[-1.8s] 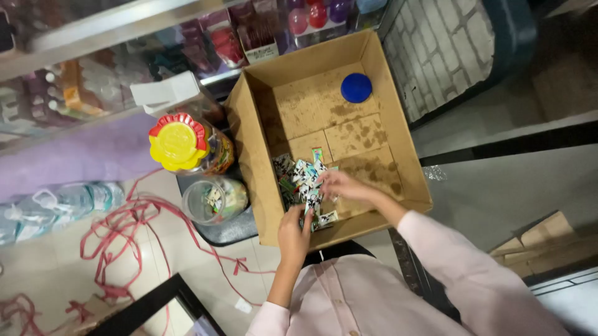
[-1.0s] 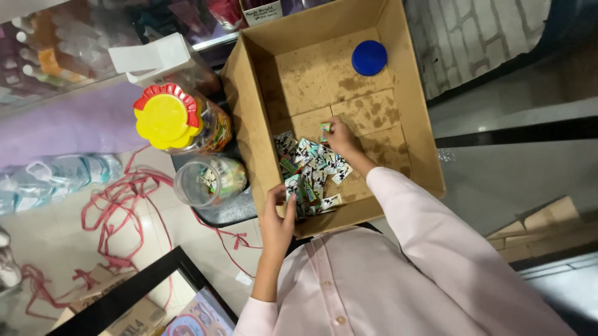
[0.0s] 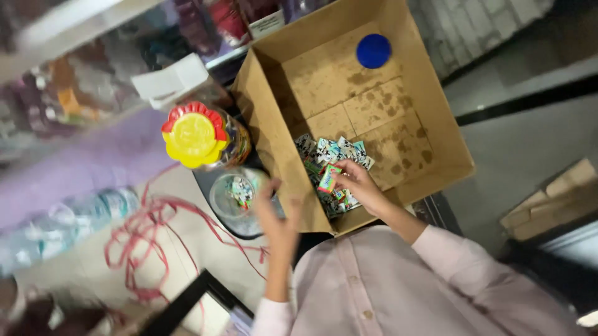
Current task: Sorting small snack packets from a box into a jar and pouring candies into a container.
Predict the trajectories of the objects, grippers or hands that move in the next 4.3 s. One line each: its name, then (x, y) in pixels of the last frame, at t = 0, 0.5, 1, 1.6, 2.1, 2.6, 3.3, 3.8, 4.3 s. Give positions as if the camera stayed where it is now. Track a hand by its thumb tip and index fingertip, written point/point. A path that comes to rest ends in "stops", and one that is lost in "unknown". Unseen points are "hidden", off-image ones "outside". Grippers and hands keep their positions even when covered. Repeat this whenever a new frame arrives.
green and red candy packet: (329, 178) (260, 161) (212, 214) hidden hidden hidden hidden hidden hidden
left hand: (294, 197)/(275, 184) (261, 160)/(256, 152) (217, 207)/(213, 197) (323, 182)/(309, 158) (321, 177)/(316, 154) (305, 151)/(300, 129) (306, 156)/(303, 136) (301, 159)/(300, 141) (305, 167)/(300, 147)
right hand: (333, 179)/(330, 172) (334, 163)/(331, 160) (322, 160)/(319, 158) (307, 136)/(313, 112) (306, 131)/(304, 119) (332, 140)/(330, 126) (325, 187)/(314, 169) (314, 148)/(315, 136) (326, 180)/(327, 170)

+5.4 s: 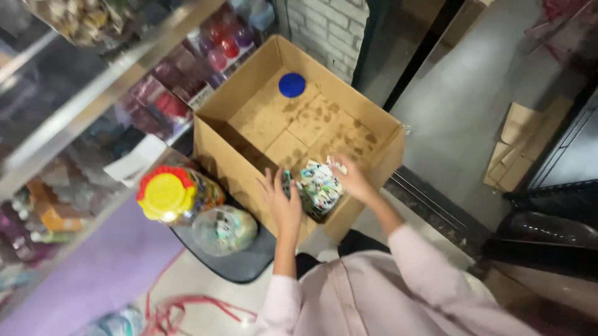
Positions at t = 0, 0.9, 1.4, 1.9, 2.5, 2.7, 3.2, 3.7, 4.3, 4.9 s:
black-and-white candy packet: hidden hidden hidden (329, 196) (325, 193) (323, 188) (296, 187) (223, 211) hidden hidden
teal and white candy packet: hidden hidden hidden hidden hidden hidden hidden (322, 162) (259, 190) hidden
left hand: (295, 178)/(285, 165) (307, 225)/(306, 221) (296, 219)/(298, 214) (312, 212)/(312, 205) (317, 201)/(308, 191) (313, 199)/(310, 196) (288, 195)/(287, 195) (215, 214)/(209, 214) (230, 220)/(215, 210) (193, 250)/(181, 240)
right hand: (331, 168)/(330, 160) (337, 199)/(328, 191) (322, 189)/(322, 187) (330, 197)/(328, 192) (329, 202)/(316, 189) (323, 193)/(310, 182) (313, 176)/(303, 169) (329, 163)/(325, 160) (270, 193)/(260, 185) (259, 199)/(255, 196)

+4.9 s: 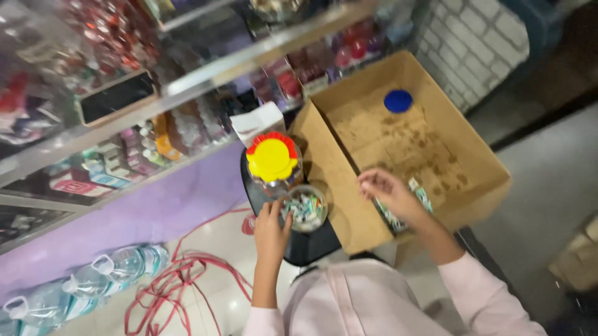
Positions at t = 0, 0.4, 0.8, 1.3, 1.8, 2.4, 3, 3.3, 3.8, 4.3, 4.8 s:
black-and-white candy packet with teal end: hidden hidden hidden hidden hidden (372, 178) (312, 201) hidden hidden hidden hidden
white cow-print candy packet: hidden (399, 173) (399, 173) (399, 173) (404, 181) (433, 162) (397, 173) (354, 195) hidden hidden hidden
left hand: (292, 210)/(284, 198) (291, 199)/(289, 188) (322, 195)/(324, 188) (343, 193)/(345, 188) (396, 194)/(394, 185) (375, 183)/(367, 179) (317, 210)/(309, 195) (300, 241)/(297, 230) (293, 255)/(294, 246) (370, 240)/(374, 234) (389, 205)/(390, 198)
right hand: (364, 186)/(358, 182) (409, 178)/(402, 175) (415, 176)/(414, 169) (395, 190)/(386, 174) (398, 189)/(395, 182) (414, 183)/(409, 179) (386, 180)/(376, 180) (348, 195)/(344, 184) (341, 209)/(339, 198) (421, 195)/(420, 190) (393, 210)/(392, 187)

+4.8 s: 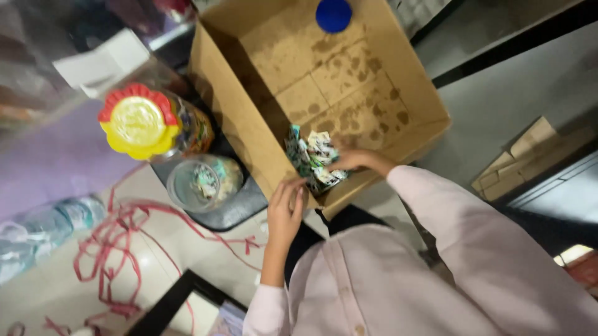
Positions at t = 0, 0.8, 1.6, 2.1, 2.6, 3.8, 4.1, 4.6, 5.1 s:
black-and-white candy packet: hidden (325, 170) (312, 174) (208, 215) hidden hidden hidden hidden hidden
green candy packet: hidden hidden hidden (345, 166) (273, 230) hidden hidden hidden hidden
green and red candy packet: hidden hidden hidden hidden hidden hidden (306, 154) (242, 156) hidden
white cow-print candy packet: hidden hidden hidden hidden hidden (313, 144) (313, 144) (313, 144) (320, 158)
left hand: (301, 190)/(303, 181) (312, 179)/(313, 169) (315, 177)/(307, 170) (226, 202)/(215, 193) (253, 259)/(245, 237) (268, 184)/(272, 172) (307, 165)/(300, 149) (235, 160)/(228, 158) (191, 194)/(177, 183)
right hand: (329, 170)/(332, 140) (332, 172)/(333, 168) (342, 180)/(333, 165) (352, 176)/(351, 172) (289, 233)/(288, 225) (324, 161)/(329, 156) (309, 167)/(310, 157) (319, 148)/(319, 132) (327, 158)/(325, 153)

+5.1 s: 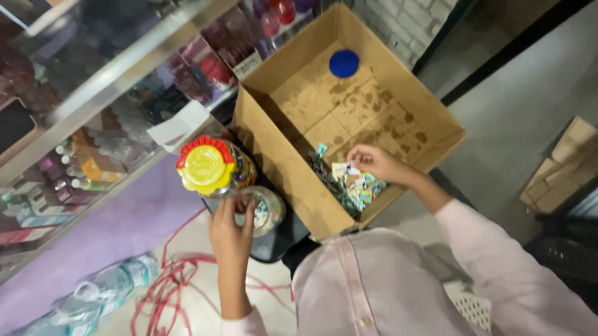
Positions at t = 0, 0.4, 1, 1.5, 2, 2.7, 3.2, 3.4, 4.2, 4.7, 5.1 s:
white cow-print candy packet: (346, 170) (327, 194) (245, 213) hidden hidden hidden hidden hidden hidden hidden hidden
black-and-white candy packet: hidden hidden hidden (331, 172) (326, 173) (261, 179) hidden hidden hidden hidden hidden
green and red candy packet: hidden hidden hidden hidden hidden hidden (348, 170) (343, 169) (311, 205) (242, 196) hidden
left hand: (252, 203)/(242, 196) (335, 206)/(319, 191) (249, 220)/(243, 209) (284, 198)/(280, 187) (330, 176)/(323, 169) (267, 176)/(265, 172) (269, 188)/(269, 182) (257, 188)/(253, 181) (313, 204)/(301, 186) (231, 192)/(228, 188) (239, 193)/(238, 183)
right hand: (352, 169)/(349, 165) (335, 190)/(331, 187) (335, 178)/(323, 161) (334, 173)/(333, 171) (338, 165)/(331, 159) (329, 180)/(320, 173) (351, 173)/(348, 170) (346, 164)/(343, 160) (321, 191)/(315, 189) (333, 187)/(336, 172) (333, 188)/(332, 186)

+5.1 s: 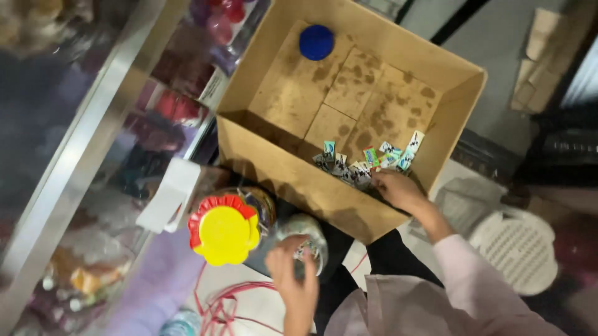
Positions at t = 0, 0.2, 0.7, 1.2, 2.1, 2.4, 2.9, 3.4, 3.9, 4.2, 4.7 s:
white cow-print candy packet: hidden (386, 189) (382, 200) (368, 205) (389, 175) (398, 170) (436, 167) (443, 160) (300, 244) (310, 248) hidden
cow-print candy packet with teal end: hidden hidden hidden hidden hidden hidden hidden (423, 154) (397, 141) (398, 159) (333, 220)
left hand: (306, 243)/(300, 233) (333, 249)/(335, 241) (369, 253)/(361, 226) (380, 222)/(369, 217) (396, 188)/(385, 181) (404, 180)/(389, 170) (438, 174)/(423, 166) (448, 171)/(432, 160) (290, 246)/(271, 253) (318, 240)/(297, 238) (334, 223)/(326, 219)
right hand: (378, 182)/(375, 179) (387, 192)/(386, 185) (391, 205)/(393, 196) (382, 197)/(376, 193) (379, 170)/(372, 167) (383, 175)/(376, 165) (399, 176)/(391, 169) (415, 164)/(402, 152) (407, 152)/(399, 140) (404, 164)/(396, 156) (383, 174)/(374, 165)

